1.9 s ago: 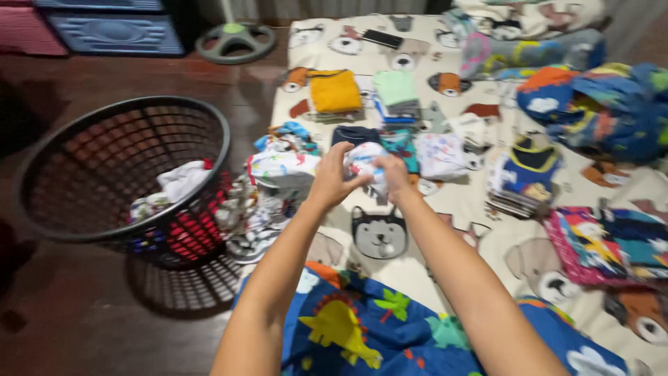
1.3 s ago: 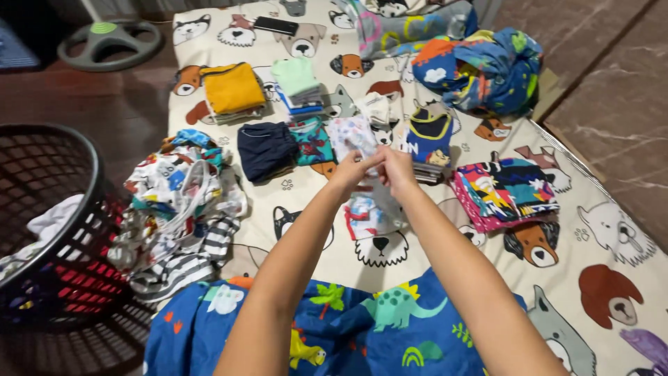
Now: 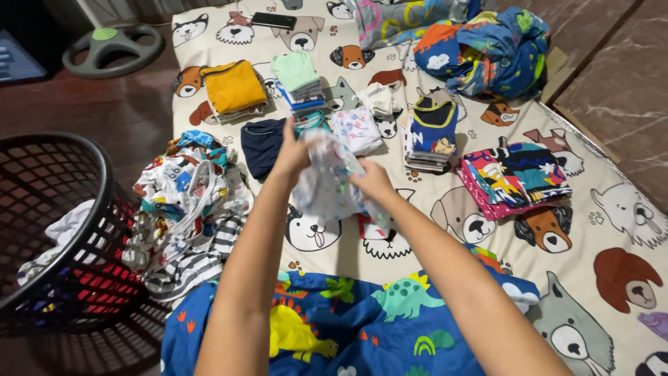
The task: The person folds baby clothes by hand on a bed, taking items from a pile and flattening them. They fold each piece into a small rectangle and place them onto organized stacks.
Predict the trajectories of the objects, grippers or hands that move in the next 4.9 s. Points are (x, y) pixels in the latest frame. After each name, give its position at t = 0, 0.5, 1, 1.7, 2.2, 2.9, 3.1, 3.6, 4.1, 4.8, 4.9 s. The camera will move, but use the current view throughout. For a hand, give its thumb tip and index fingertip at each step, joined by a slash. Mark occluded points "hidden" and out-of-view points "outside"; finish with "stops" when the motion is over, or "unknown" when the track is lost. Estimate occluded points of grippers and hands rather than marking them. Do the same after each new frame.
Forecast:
white dinosaur-print baby pants with red cuffs: (330, 180) (345, 163) (327, 156) (332, 177) (359, 181) (355, 181) (356, 180) (357, 174) (352, 184) (321, 184) (312, 189)
left hand: (319, 139)/(294, 118) (309, 110)/(310, 100) (269, 118)/(270, 105) (319, 131)/(328, 111) (318, 189)/(327, 161) (312, 174)/(319, 144) (315, 174)/(307, 154) (319, 141)/(308, 146) (322, 169)/(338, 160) (283, 146)/(297, 129) (276, 148)/(290, 130)
right hand: (350, 183)/(354, 175) (392, 149)/(396, 148) (404, 158)/(405, 148) (356, 173)/(356, 134) (378, 136)/(379, 125) (386, 159)/(374, 153) (378, 153)/(385, 151) (389, 136)/(394, 128) (360, 151)/(361, 134) (336, 172)/(334, 195) (324, 173)/(312, 190)

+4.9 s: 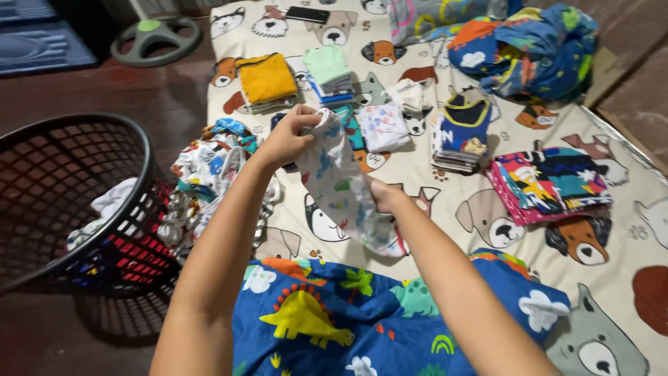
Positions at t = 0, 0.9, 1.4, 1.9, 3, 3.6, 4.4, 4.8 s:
white dinosaur-print baby pants with red cuffs: (342, 183) (423, 147) (358, 203) (376, 199) (357, 195) (344, 196) (344, 199) (339, 202)
left hand: (311, 139)/(326, 122) (370, 132)/(374, 110) (310, 212)/(306, 194) (390, 201)/(393, 191) (355, 175)/(344, 159) (405, 204)/(408, 189) (400, 210)/(403, 191) (399, 214)/(399, 192)
right hand: (355, 168)/(341, 184) (468, 124)/(467, 126) (394, 183)/(400, 165) (455, 186)/(457, 187) (377, 167)/(377, 160) (440, 206)/(442, 204) (434, 185)/(444, 177) (411, 199)/(424, 177)

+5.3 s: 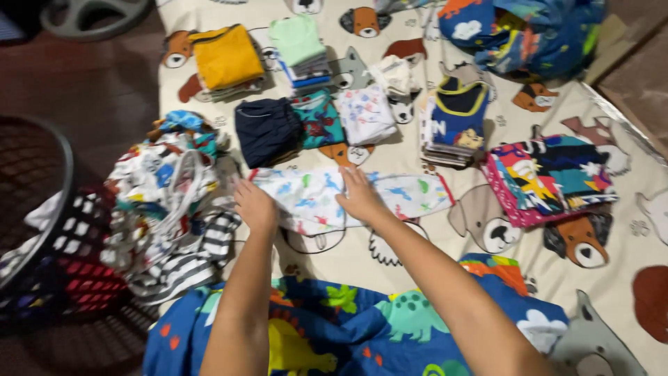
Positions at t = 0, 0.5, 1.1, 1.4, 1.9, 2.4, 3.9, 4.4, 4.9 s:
white dinosaur-print baby pants with red cuffs: (334, 198) (332, 203) (340, 189) (344, 198) (332, 194) (333, 190) (310, 198) (310, 199) (297, 199)
left hand: (257, 190)/(243, 180) (258, 199)/(250, 193) (369, 192)/(382, 180) (375, 194)/(373, 172) (364, 180)/(362, 178) (339, 180)/(331, 176) (300, 201)/(294, 198) (308, 209)/(300, 187) (352, 144)/(347, 120)
right hand: (338, 197)/(344, 167) (302, 194)/(299, 190) (410, 170)/(412, 165) (426, 190)/(435, 186) (392, 174)/(392, 169) (370, 180)/(361, 173) (310, 202)/(306, 185) (311, 209)/(311, 185) (372, 132)/(390, 117)

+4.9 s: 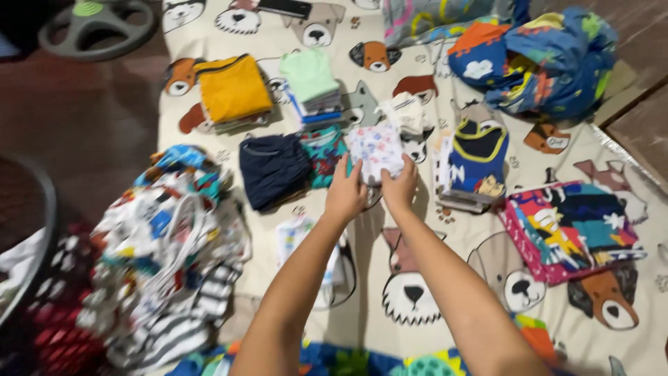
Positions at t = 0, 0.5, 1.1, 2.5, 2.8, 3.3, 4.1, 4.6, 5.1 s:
white dinosaur-print baby pants with red cuffs: (308, 253) (308, 253) (308, 253) (337, 188) (347, 152) (330, 144) (332, 139) stops
white car-print baby tank top: (157, 228) (157, 228) (157, 228) (157, 228) (157, 228) (157, 228) (157, 228) (142, 194) (213, 214)
folded white garment with pastel print: (376, 151) (379, 145) (393, 151) (391, 144) stops
left hand: (365, 185)/(360, 159) (373, 177)/(369, 153) (343, 177)/(331, 151) (322, 184)/(320, 181) (332, 152)/(317, 147) (339, 166)/(327, 139) (284, 194)/(263, 165) (180, 218)/(170, 206) (254, 158)/(254, 153)
right hand: (385, 170)/(405, 154) (386, 153)/(385, 156) (354, 148)/(360, 146) (347, 177)/(341, 170) (359, 144)/(361, 134) (333, 152)/(334, 130) (277, 184)/(275, 154) (203, 220)/(192, 183) (286, 168)/(278, 158)

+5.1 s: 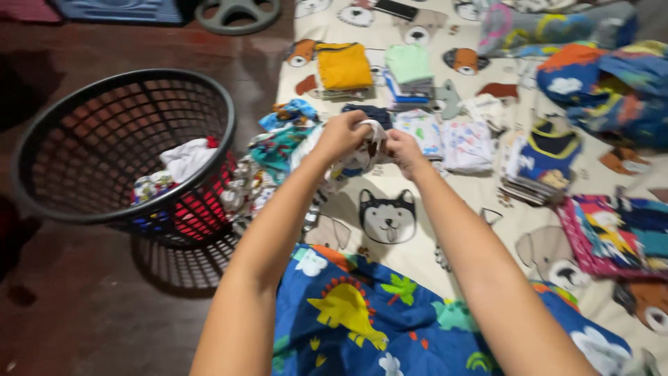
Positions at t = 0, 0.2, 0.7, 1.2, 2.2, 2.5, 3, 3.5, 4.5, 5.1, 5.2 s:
white car-print baby tank top: (344, 155) (401, 186) (435, 199) (443, 202) (442, 217) (440, 213) (418, 197) (474, 170) (424, 201) (420, 208) (418, 210)
left hand: (370, 126)/(368, 123) (385, 145)/(382, 138) (451, 145)/(440, 144) (439, 156)/(439, 135) (465, 180)/(451, 174) (458, 164)/(443, 168) (407, 137)/(395, 129) (428, 127)/(422, 141) (360, 217)/(366, 215) (358, 216)/(351, 211) (350, 226)/(340, 219)
right hand: (379, 144)/(374, 135) (435, 148)/(438, 138) (463, 168)/(463, 159) (465, 155)/(462, 154) (444, 149)/(442, 153) (454, 142)/(442, 149) (465, 173)/(469, 167) (532, 130)/(529, 128) (475, 234)/(474, 233) (458, 235)/(462, 229) (457, 237)/(462, 227)

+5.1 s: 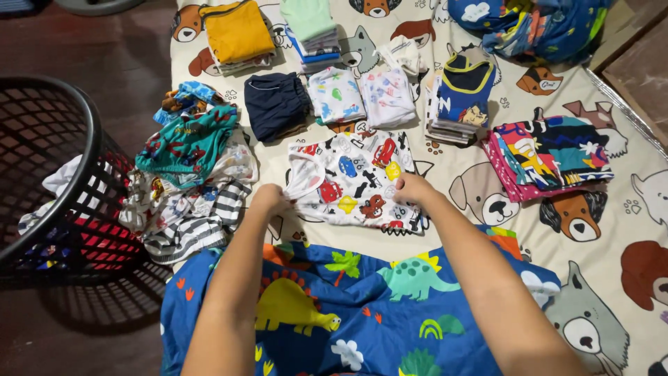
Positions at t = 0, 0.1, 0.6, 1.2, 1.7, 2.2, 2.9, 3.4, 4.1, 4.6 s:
white car-print baby tank top: (352, 180) (351, 181) (347, 195) (356, 198) (345, 160) (339, 132) (346, 179) (346, 182) stops
left hand: (292, 202)/(284, 198) (286, 214)/(275, 209) (356, 188)/(351, 165) (300, 172)/(291, 163) (272, 133)/(277, 131) (263, 134)/(261, 127) (334, 201)/(314, 202) (314, 200)/(297, 197) (324, 197)/(308, 173) (340, 173)/(340, 153)
right hand: (395, 197)/(399, 191) (395, 200)/(398, 189) (354, 178)/(354, 160) (398, 171)/(409, 168) (410, 125)/(405, 126) (417, 121)/(421, 121) (399, 188)/(406, 183) (404, 186)/(412, 187) (375, 192)/(387, 169) (359, 172)/(361, 151)

